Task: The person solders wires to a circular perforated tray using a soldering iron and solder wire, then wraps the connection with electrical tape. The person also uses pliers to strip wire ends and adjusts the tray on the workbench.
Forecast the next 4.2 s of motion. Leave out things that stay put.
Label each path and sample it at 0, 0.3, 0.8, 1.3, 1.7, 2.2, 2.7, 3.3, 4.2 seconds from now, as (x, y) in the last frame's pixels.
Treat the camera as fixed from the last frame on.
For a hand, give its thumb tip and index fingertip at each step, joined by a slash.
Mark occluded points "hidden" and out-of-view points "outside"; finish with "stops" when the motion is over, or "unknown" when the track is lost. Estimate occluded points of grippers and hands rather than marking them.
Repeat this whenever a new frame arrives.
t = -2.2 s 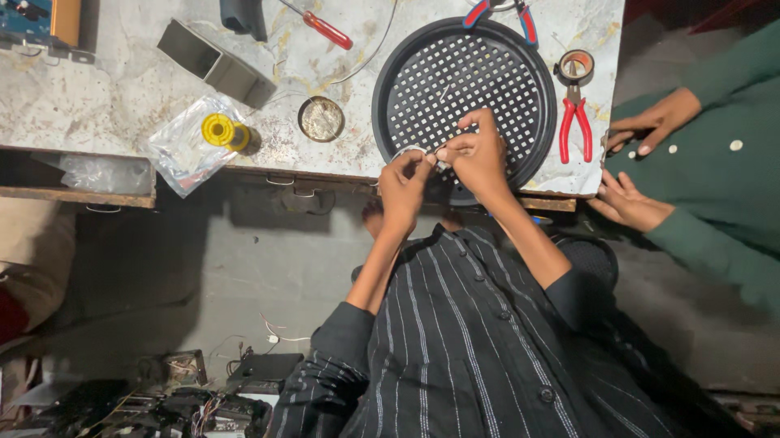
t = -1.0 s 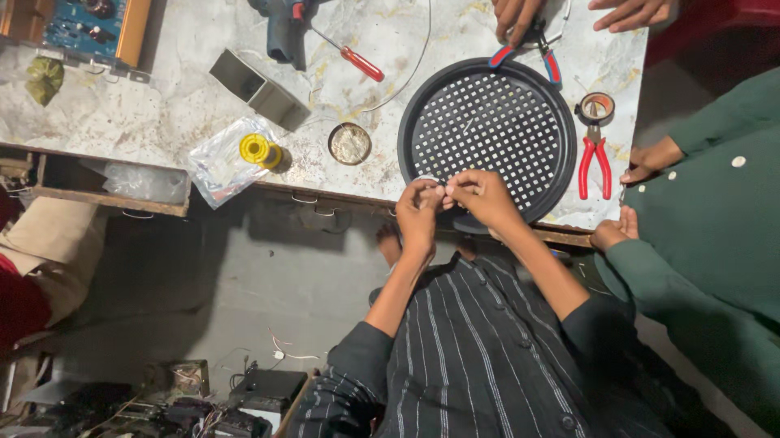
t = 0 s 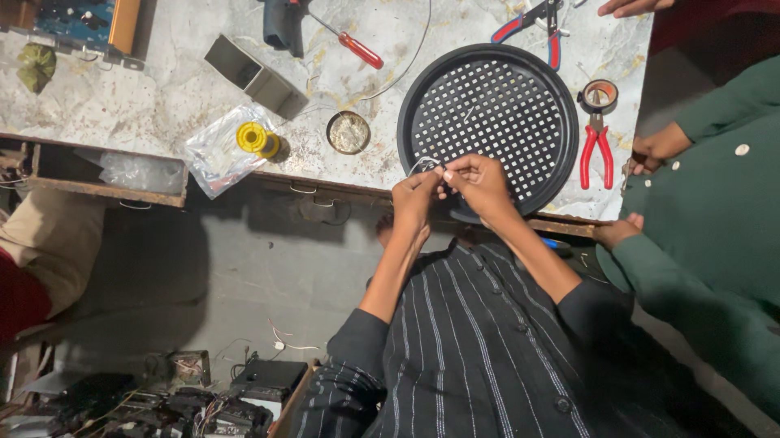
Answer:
white twisted wire: (425, 161) (427, 157) (433, 157) (427, 166) (442, 169) (447, 164) (462, 152) (440, 165) (420, 169)
left hand: (438, 170)/(443, 174) (437, 170)/(442, 173) (432, 164)/(446, 169) (441, 166)/(443, 176) (441, 172)/(436, 169) (445, 166)/(440, 166) (456, 153)/(454, 156) (457, 106)/(450, 107) (355, 203)/(355, 212)
right hand: (444, 173)/(443, 167) (450, 174)/(453, 170) (450, 173)/(453, 162) (449, 170)/(449, 164) (452, 173)/(452, 160) (457, 168)/(458, 153) (483, 147)/(482, 134) (543, 175)/(540, 167) (488, 141)/(488, 135)

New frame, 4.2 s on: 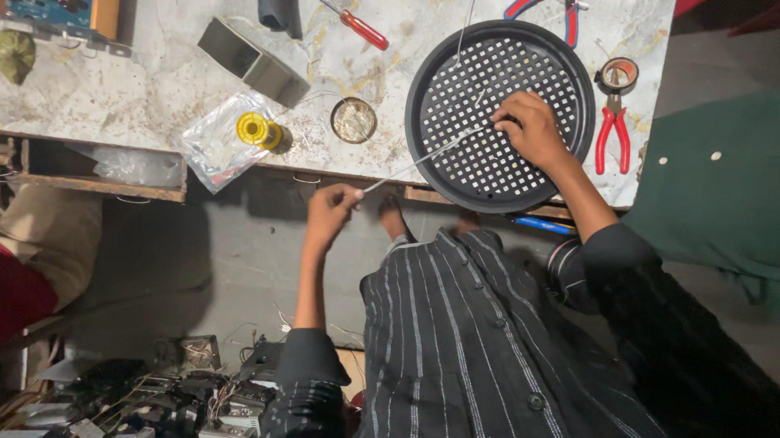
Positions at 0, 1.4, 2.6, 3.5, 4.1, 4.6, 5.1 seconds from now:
white twisted wire: (428, 156) (421, 166) (445, 157) stops
yellow solder wire spool: (258, 130) (258, 130) (261, 131) (301, 94) stops
clear plastic bag of zip ties: (223, 145) (223, 145) (235, 141) (242, 134) (243, 121) (226, 130) (226, 130)
white zip tie: hidden hidden hidden hidden hidden (270, 150) (390, 152)
left hand: (360, 191)/(360, 200) (471, 130)/(479, 117) (244, 156)/(208, 157) (255, 147)/(253, 146) (253, 142)/(244, 133) (253, 144)/(245, 140) (418, 134)/(404, 131)
right hand: (498, 124)/(498, 118) (494, 118)/(487, 109) (291, 159)/(255, 128) (285, 162)/(264, 139) (291, 161)/(269, 132) (292, 156)/(286, 143) (468, 160)/(468, 153)

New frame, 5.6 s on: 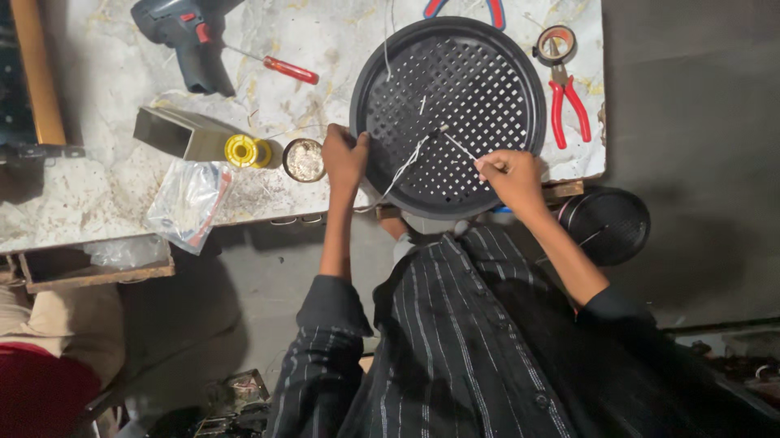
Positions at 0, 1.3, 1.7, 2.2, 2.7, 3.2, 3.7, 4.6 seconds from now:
white zip tie: (459, 145) (462, 149) (462, 147) (444, 128) (437, 128) (444, 130) stops
left hand: (366, 132)/(348, 136) (356, 118)/(382, 115) (358, 116)/(383, 116) (343, 112)/(357, 105) (390, 114)/(393, 93) (434, 120)/(435, 113) (444, 121)/(445, 118) (442, 134)/(433, 116)
right hand: (480, 164)/(478, 165) (478, 163)/(478, 166) (475, 161)/(475, 163) (457, 152)/(460, 138) (450, 148)/(452, 143) (449, 131)/(454, 127) (454, 124)/(454, 120) (454, 119)/(454, 117)

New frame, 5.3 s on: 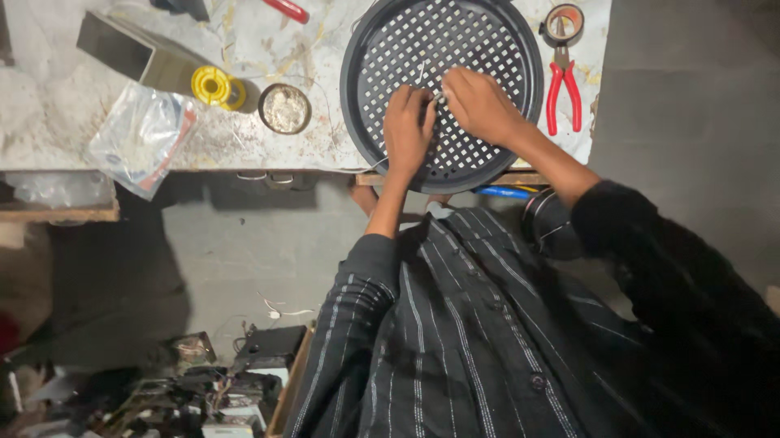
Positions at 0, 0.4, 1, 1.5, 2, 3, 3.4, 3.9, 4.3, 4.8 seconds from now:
red and blue handled wire cutter: hidden hidden outside outside outside outside outside outside (505, 25) (514, 71)
right hand: (443, 89)/(443, 84) (438, 80)/(441, 73) (454, 93)/(456, 94) (464, 87)/(462, 90) (440, 72)/(442, 74) (435, 61)/(441, 53) (450, 83)/(447, 78) (452, 39)/(451, 27) unknown

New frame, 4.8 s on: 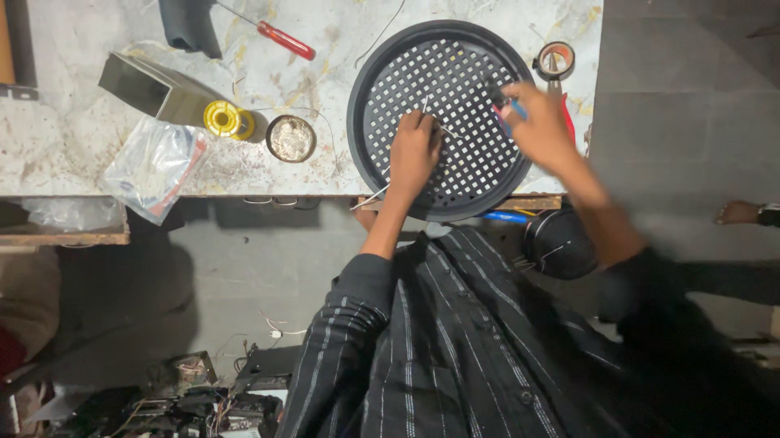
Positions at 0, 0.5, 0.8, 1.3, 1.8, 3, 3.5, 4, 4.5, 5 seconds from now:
white twisted wire: (374, 196) (373, 195) (359, 206) (359, 206) (359, 206) (395, 169) (405, 141) (401, 152) (377, 162) (379, 160)
white zip tie: (450, 134) (450, 134) (448, 126) (438, 123) (438, 118) hidden hidden hidden hidden hidden
red and blue handled wire cutter: (508, 106) (497, 102) (489, 140) (471, 132) (467, 127) hidden (510, 40) stops
left hand: (440, 133)/(434, 128) (446, 132)/(437, 122) (448, 114)/(435, 116) (437, 106)/(431, 113) (436, 104)/(430, 116) (368, 140)/(351, 133) (390, 159)/(395, 137) (383, 170)/(391, 152) (369, 170)/(360, 155) (385, 163)/(376, 156)
right hand: (505, 101)/(507, 79) (492, 110)/(493, 90) (495, 158)/(490, 123) (475, 142)/(466, 113) (474, 142)/(470, 125) unknown

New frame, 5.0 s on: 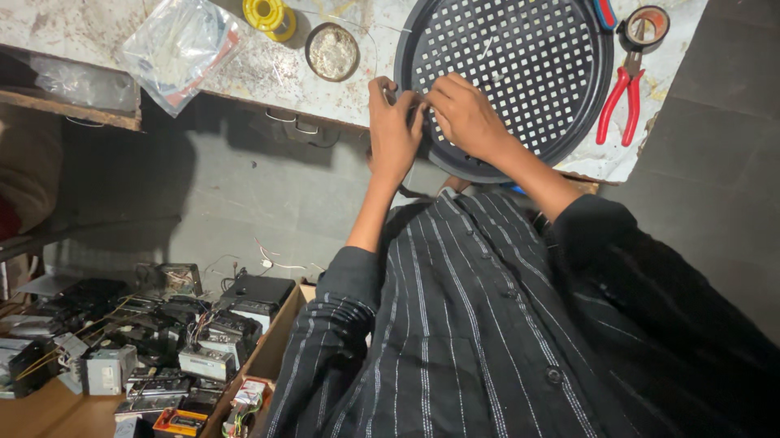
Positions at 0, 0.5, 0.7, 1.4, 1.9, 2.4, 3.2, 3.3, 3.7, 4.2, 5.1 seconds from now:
white twisted wire: (422, 100) (415, 106) (417, 100) (418, 107) (415, 110) (427, 105) hidden hidden hidden (511, 92) (505, 93)
clear plastic bag of zip ties: (180, 52) (180, 52) (180, 52) (180, 52) (180, 52) (180, 52) (166, 53) stops
left hand: (423, 107)/(416, 97) (405, 96)/(390, 94) (415, 99)/(388, 100) (413, 107)/(387, 97) (410, 108)/(389, 99) (416, 105)/(397, 92) (461, 115)/(448, 103) (466, 117)/(453, 105) (474, 125)/(462, 112) (465, 138)/(454, 122) (455, 133)/(445, 115)
right hand: (436, 111)/(431, 103) (435, 111)/(428, 103) (433, 112)/(428, 103) (433, 115)/(425, 106) (429, 118)/(424, 109) (430, 97)/(429, 93) (143, 45)/(128, 40) (127, 42)/(119, 37) (111, 48)/(95, 39) (113, 41)/(101, 29) (108, 28)/(121, 2)

